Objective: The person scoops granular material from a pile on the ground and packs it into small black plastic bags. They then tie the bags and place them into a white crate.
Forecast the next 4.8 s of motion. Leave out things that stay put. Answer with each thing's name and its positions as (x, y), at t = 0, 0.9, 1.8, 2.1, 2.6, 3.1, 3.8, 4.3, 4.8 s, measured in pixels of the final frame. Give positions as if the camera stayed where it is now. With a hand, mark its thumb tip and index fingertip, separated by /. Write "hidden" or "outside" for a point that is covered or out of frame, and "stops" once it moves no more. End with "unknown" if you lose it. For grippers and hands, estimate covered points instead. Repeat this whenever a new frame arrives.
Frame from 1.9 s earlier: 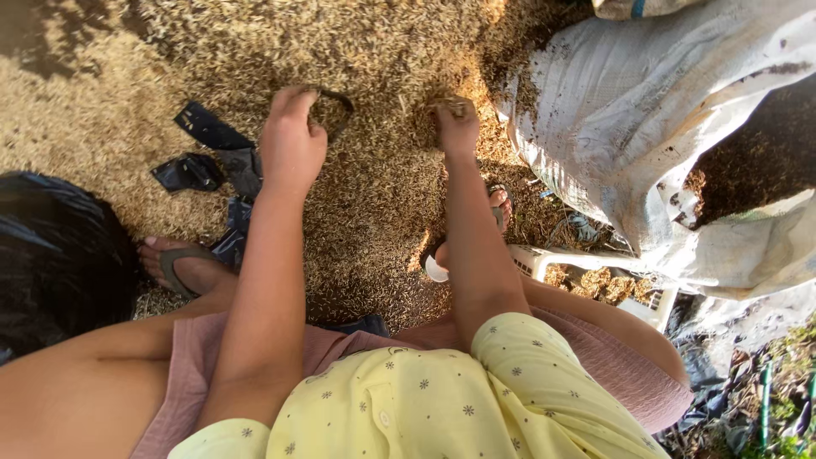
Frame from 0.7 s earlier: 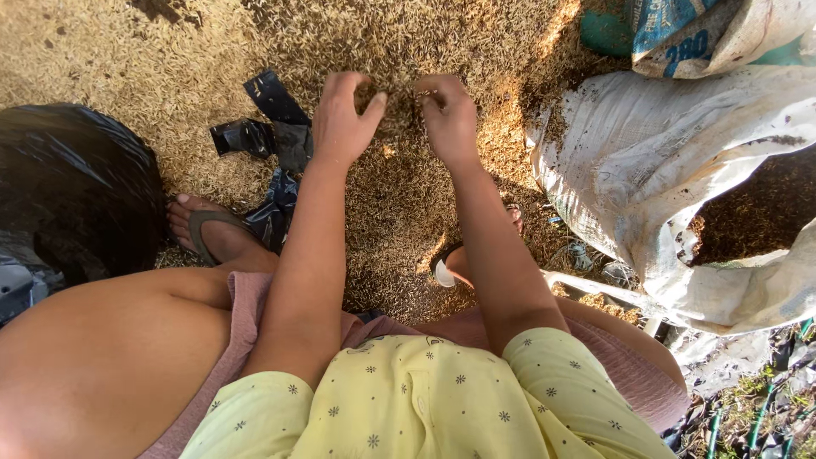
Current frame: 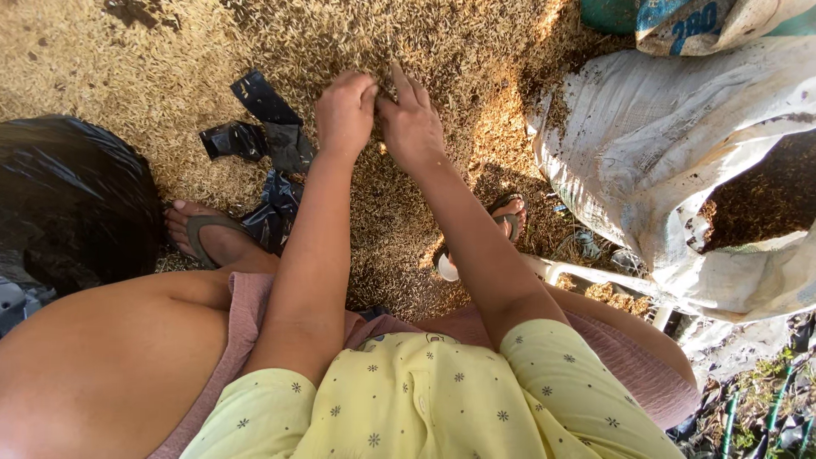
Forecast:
small black plastic bag with rice husk mix: (380, 102) (380, 107) (366, 112) (373, 108) (385, 103) (389, 105) (381, 112) (384, 115) (393, 112)
left hand: (374, 88)/(374, 86) (365, 100)/(360, 90) (351, 90)/(348, 81) (366, 106)/(350, 119) (381, 94)/(381, 90) (390, 87)/(384, 96) (374, 97)/(371, 86) (368, 102)/(371, 93) (382, 95)/(382, 96)
right hand: (391, 106)/(378, 98) (466, 98)/(478, 92) (369, 101)/(366, 100) (387, 108)/(401, 88) (396, 111)/(401, 99) (388, 106)/(391, 107) (380, 147)/(381, 143) (419, 127)/(431, 92) (421, 117)/(423, 96)

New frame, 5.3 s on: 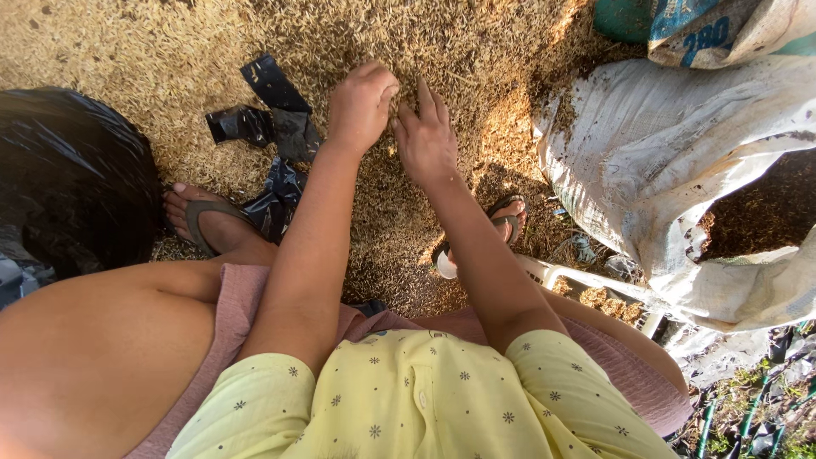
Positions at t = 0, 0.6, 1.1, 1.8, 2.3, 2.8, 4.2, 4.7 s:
small black plastic bag with rice husk mix: (396, 107) (392, 113) (382, 110) (388, 106) (410, 105) (407, 109) (383, 113) (382, 117)
left hand: (396, 84)/(391, 92) (385, 107)/(373, 98) (364, 109)/(361, 118) (399, 128)/(398, 143) (386, 98)/(398, 91) (401, 90)/(395, 103) (378, 105)/(373, 104) (386, 104)/(370, 108)
right hand: (396, 122)/(403, 106) (400, 109)/(406, 92) (383, 105)/(395, 86) (403, 125)/(397, 88) (425, 103)/(428, 105) (401, 122)/(400, 104) (447, 110)/(447, 105) (443, 111)/(445, 94)

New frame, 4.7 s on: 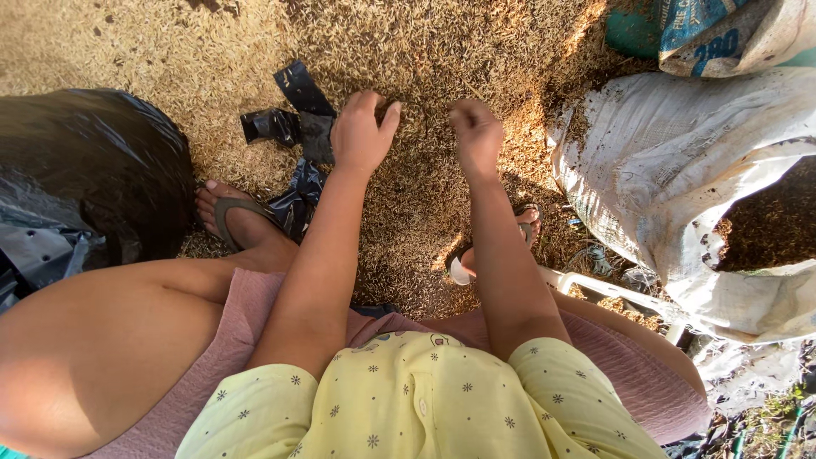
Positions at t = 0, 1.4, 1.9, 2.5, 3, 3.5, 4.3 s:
small black plastic bag with rice husk mix: (393, 117) (697, 364) (574, 291) (575, 285) hidden hidden hidden
small black plastic bag: (270, 126) (270, 126) (270, 126) (270, 126) (270, 126) (235, 109) (529, 325)
left hand: (397, 105)/(381, 109) (374, 163)/(372, 150) (370, 189)/(359, 171) (369, 200)/(358, 177) (376, 207)/(364, 183) (231, 115)/(201, 102) (492, 302)/(501, 304)
right hand: (454, 112)/(457, 96) (743, 393)/(736, 383) (591, 294)/(596, 286) (576, 292)/(575, 298) (560, 279)/(564, 295) (605, 288)/(578, 267) (577, 380)/(587, 362)

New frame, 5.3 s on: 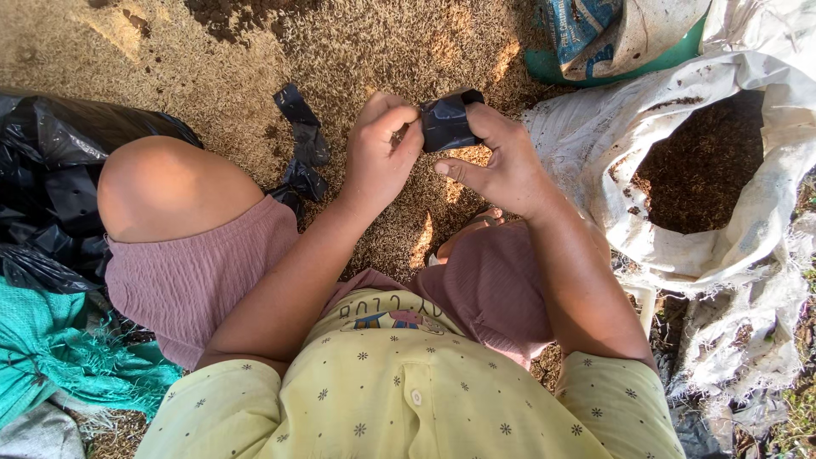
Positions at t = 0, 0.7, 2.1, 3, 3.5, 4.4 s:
small black plastic bag: (450, 121) (449, 104) (447, 125) (458, 134) (455, 129) (404, 81)
left hand: (419, 127)/(420, 123) (412, 115)/(410, 113) (406, 127)/(413, 125) (429, 136)/(419, 133) (424, 128)/(417, 123) (385, 64)/(379, 53)
right hand: (434, 171)/(438, 129) (516, 115)/(469, 122) (433, 167)/(434, 147) (435, 162)/(438, 145) (445, 154)/(447, 131) (412, 105)/(406, 103)

